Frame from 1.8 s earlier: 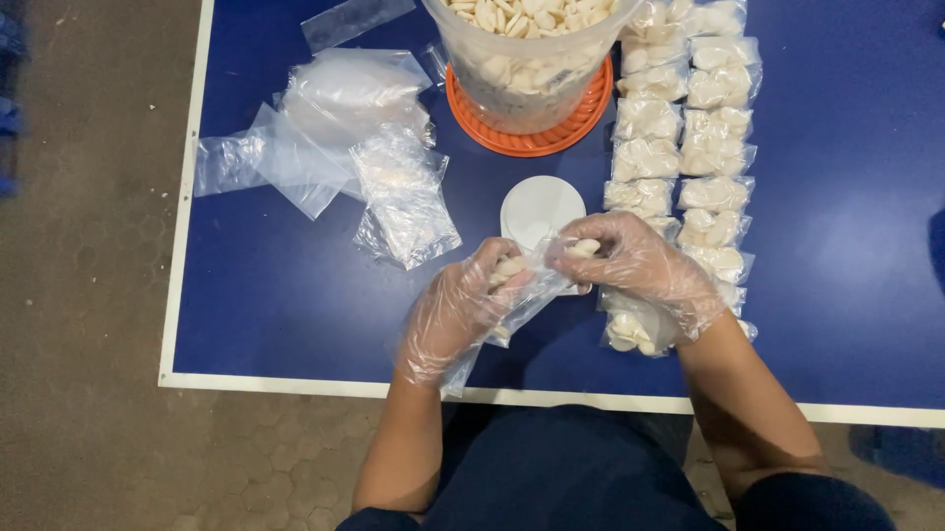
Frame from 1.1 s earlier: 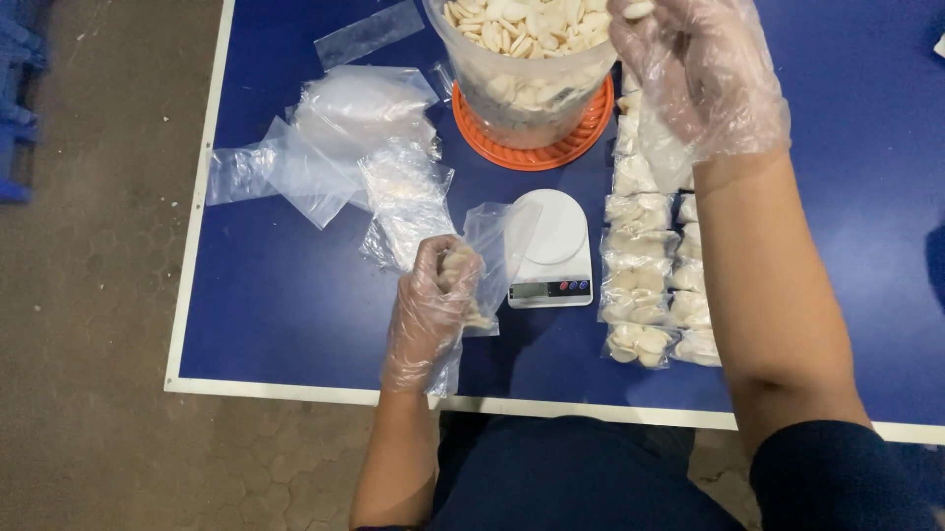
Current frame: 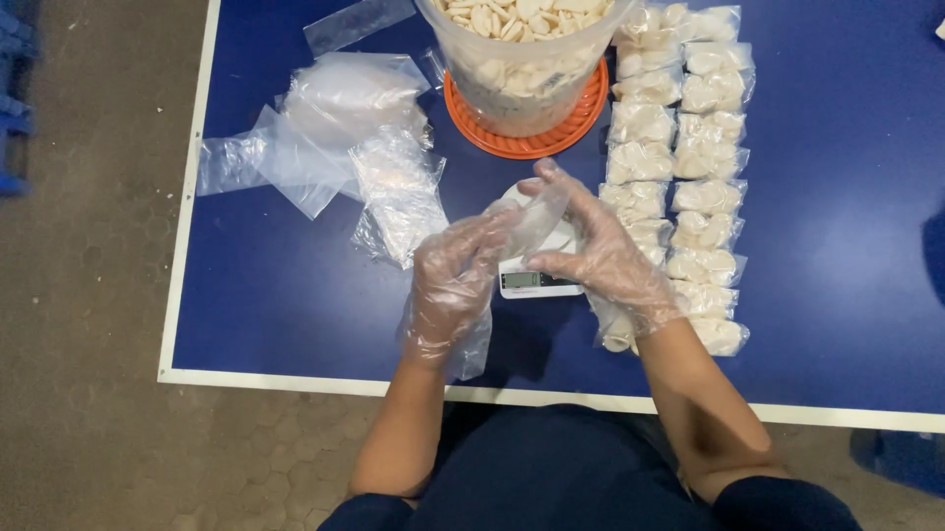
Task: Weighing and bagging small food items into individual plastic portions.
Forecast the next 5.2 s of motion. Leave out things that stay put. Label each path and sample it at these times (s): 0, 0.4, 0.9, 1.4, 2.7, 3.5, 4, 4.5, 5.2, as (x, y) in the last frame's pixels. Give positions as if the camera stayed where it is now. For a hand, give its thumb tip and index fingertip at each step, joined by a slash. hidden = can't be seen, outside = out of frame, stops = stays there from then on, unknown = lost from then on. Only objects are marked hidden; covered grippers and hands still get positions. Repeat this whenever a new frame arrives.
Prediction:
small clear plastic bag of pale chips: (524, 236) (541, 246) (530, 255) (536, 244) (544, 209) (539, 218) stops
left hand: (515, 234)/(511, 212) (529, 235)/(534, 205) (532, 255)/(499, 173) (527, 215)/(518, 198) (521, 217)/(522, 206) (448, 209)/(458, 235) (453, 223)/(452, 254) stops
right hand: (525, 268)/(532, 181) (504, 297)/(505, 244) (529, 231)/(520, 221) (537, 237)/(536, 237) (555, 229)/(557, 217) (627, 195)/(633, 222) (624, 209)/(630, 234) (609, 200)/(616, 215) (535, 237)/(551, 171)

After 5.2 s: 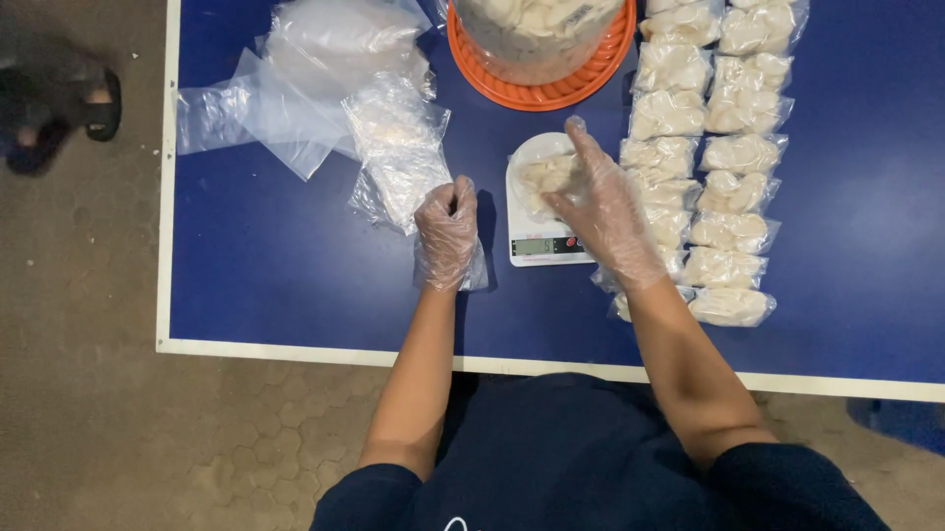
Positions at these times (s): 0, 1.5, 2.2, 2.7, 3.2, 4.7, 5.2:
small clear plastic bag of pale chips: (549, 177) (566, 203) (562, 230) (564, 223) (567, 217) (563, 207) (566, 200)
left hand: (462, 184)/(463, 212) (559, 187)/(552, 165) (598, 247)/(582, 202) (577, 254)/(573, 187) (559, 210)/(548, 178) (561, 181)/(546, 164) (566, 185)/(560, 176)
right hand: (549, 200)/(570, 123) (581, 187)/(578, 175) (592, 223)/(633, 144) (640, 226)/(646, 197) (664, 153)/(723, 51) (563, 201)/(577, 156) (560, 201)/(573, 160)

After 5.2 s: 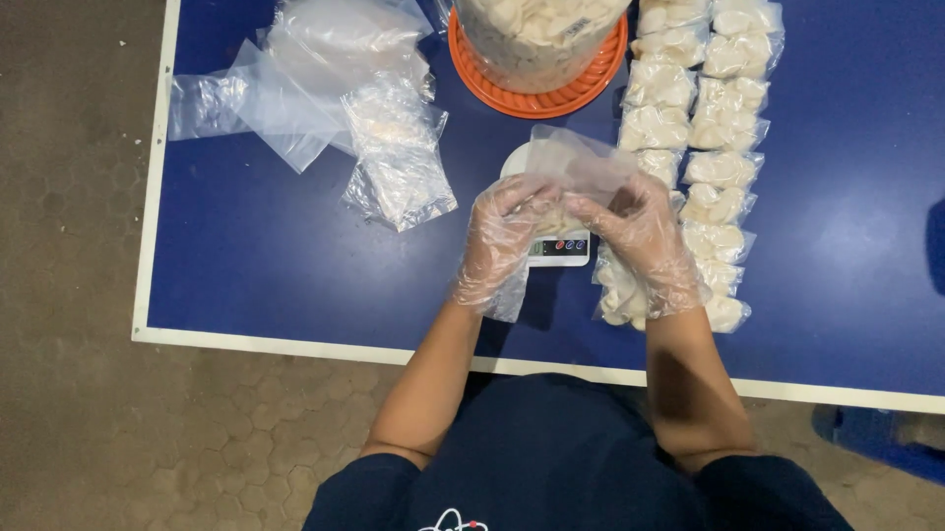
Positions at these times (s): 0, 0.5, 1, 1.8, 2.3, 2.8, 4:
small clear plastic bag of pale chips: (561, 204) (569, 217) (571, 230) (580, 230) (573, 225) (572, 220) (560, 264)
left hand: (563, 188)/(557, 180) (559, 196)/(556, 184) (571, 225)/(572, 199) (585, 259)/(576, 197) (582, 237)/(560, 197) (584, 238)/(556, 203) (555, 241)/(559, 232)
right hand: (558, 202)/(571, 164) (584, 191)/(589, 178) (615, 222)/(585, 188) (589, 220)/(579, 194) (604, 233)/(578, 202) (568, 265)/(585, 174) (554, 277)/(556, 244)

